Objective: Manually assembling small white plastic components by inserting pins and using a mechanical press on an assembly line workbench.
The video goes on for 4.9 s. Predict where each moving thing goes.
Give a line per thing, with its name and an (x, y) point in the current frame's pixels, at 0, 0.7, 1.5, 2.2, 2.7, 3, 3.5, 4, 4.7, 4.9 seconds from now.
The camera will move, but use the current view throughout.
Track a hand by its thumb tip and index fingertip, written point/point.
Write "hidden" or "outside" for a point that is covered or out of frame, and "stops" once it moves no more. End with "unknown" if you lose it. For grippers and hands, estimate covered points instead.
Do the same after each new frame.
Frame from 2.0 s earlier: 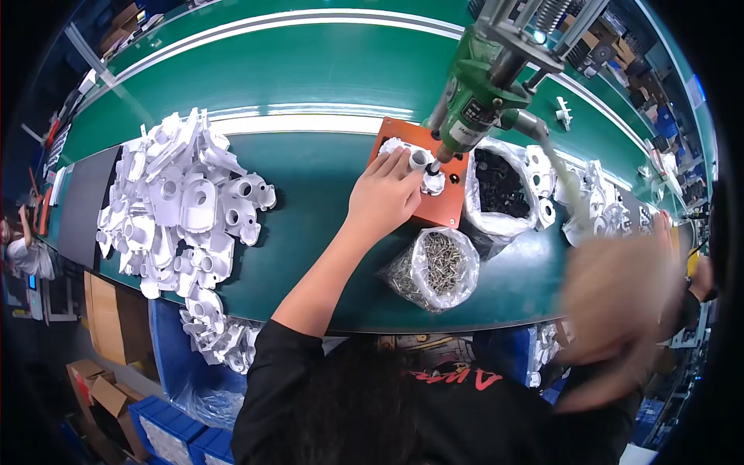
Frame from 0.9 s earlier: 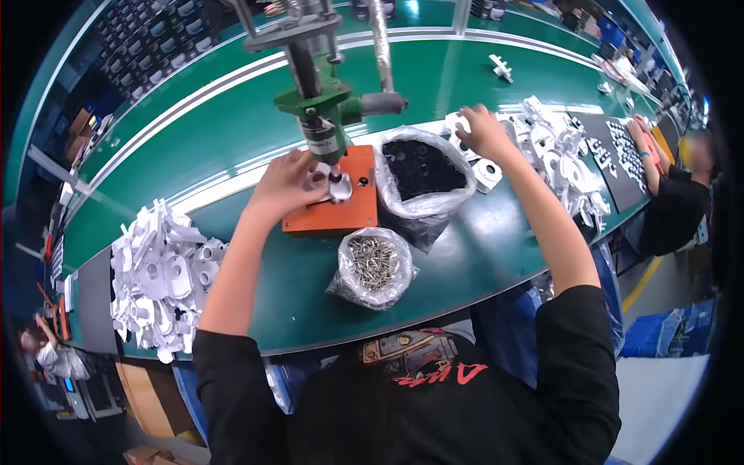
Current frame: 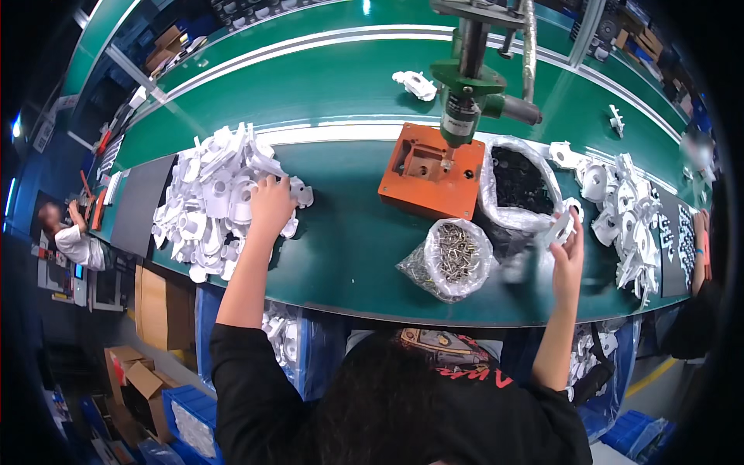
white plastic housing with tube: (270, 192) (425, 250) (451, 268) (474, 253) (436, 183) (434, 162) (433, 162) (433, 167) stops
white plastic base with pegs: (563, 226) (451, 251) (468, 270) (485, 231) (439, 195) (441, 172) (439, 173) (438, 179) stops
small black plastic cap: hidden hidden hidden hidden hidden hidden (498, 146) (450, 162) (445, 167) (445, 167)
left hand: (289, 196)/(281, 181) (418, 256)/(420, 230) (446, 284)/(446, 253) (457, 276)/(460, 248) (414, 198)/(421, 185) (417, 174)/(421, 164) (425, 179)/(421, 170) stops
right hand: (552, 243)/(569, 206) (435, 291)/(457, 218) (470, 298)/(465, 231) (496, 246)/(468, 223) (509, 169)/(508, 165) (488, 152)/(490, 147) (496, 147)/(499, 145) (451, 167)/(449, 159) (465, 210)/(463, 202) (460, 249)/(459, 241)

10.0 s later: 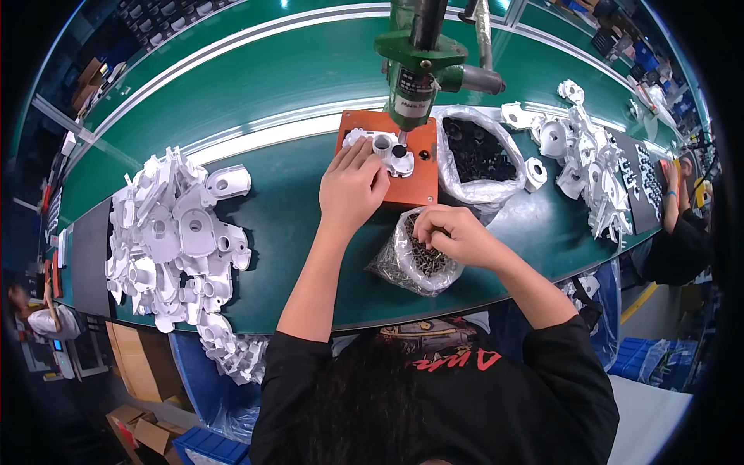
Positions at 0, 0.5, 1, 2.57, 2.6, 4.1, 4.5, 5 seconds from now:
small metal pin: hidden hidden hidden hidden hidden hidden (436, 222) (453, 211)
right hand: (432, 238)/(425, 237) (436, 236)/(430, 238) (435, 237)/(430, 238) (429, 238)/(425, 236) (429, 238)/(425, 236) (431, 238)/(424, 236) (442, 226)/(426, 216) (458, 209)/(453, 203)

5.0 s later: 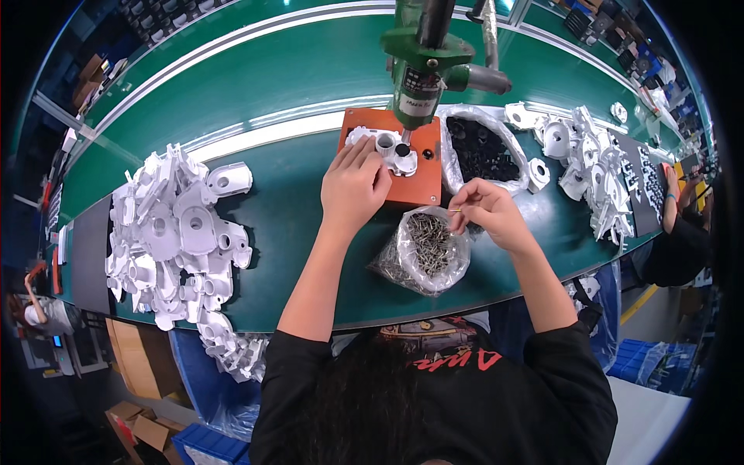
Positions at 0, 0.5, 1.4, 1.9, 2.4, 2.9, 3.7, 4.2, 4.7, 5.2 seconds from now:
small metal pin: (456, 210) (436, 171) hidden hidden hidden (421, 233) (414, 146) (417, 146) (412, 147) hidden
right hand: (461, 208)/(457, 202) (445, 167)/(439, 166) (409, 219)/(406, 211) (429, 239)/(427, 229) (418, 236)/(417, 226) (425, 234)/(425, 227) (419, 141)/(418, 145) (412, 135)/(415, 142) (403, 142)/(405, 143) (458, 9)/(450, 5)

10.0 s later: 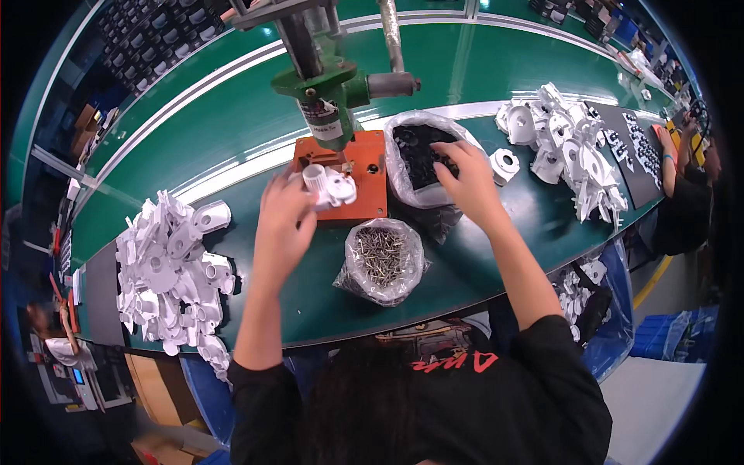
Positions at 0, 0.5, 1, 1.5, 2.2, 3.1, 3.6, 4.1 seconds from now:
white plastic housing with tube: (324, 186) (339, 173) (344, 174) (347, 171) (350, 172) (351, 172) (351, 171) hidden
white plastic base with pegs: (336, 199) (347, 185) (349, 185) (351, 186) (351, 185) (350, 184) (350, 185) hidden
small black plastic cap: hidden hidden (387, 151) (349, 167) stops
small metal pin: hidden hidden hidden hidden hidden hidden (380, 200) (361, 162)
left hand: (308, 212)/(309, 198) (327, 193)/(320, 187) (332, 187)/(325, 180) stops
right hand: (438, 164)/(434, 145) (416, 162)/(417, 155) (388, 154)/(386, 146) (355, 171)/(352, 160) (386, 244)/(382, 237) (387, 254)/(384, 248) (380, 199)/(384, 199) (358, 155)/(363, 158)

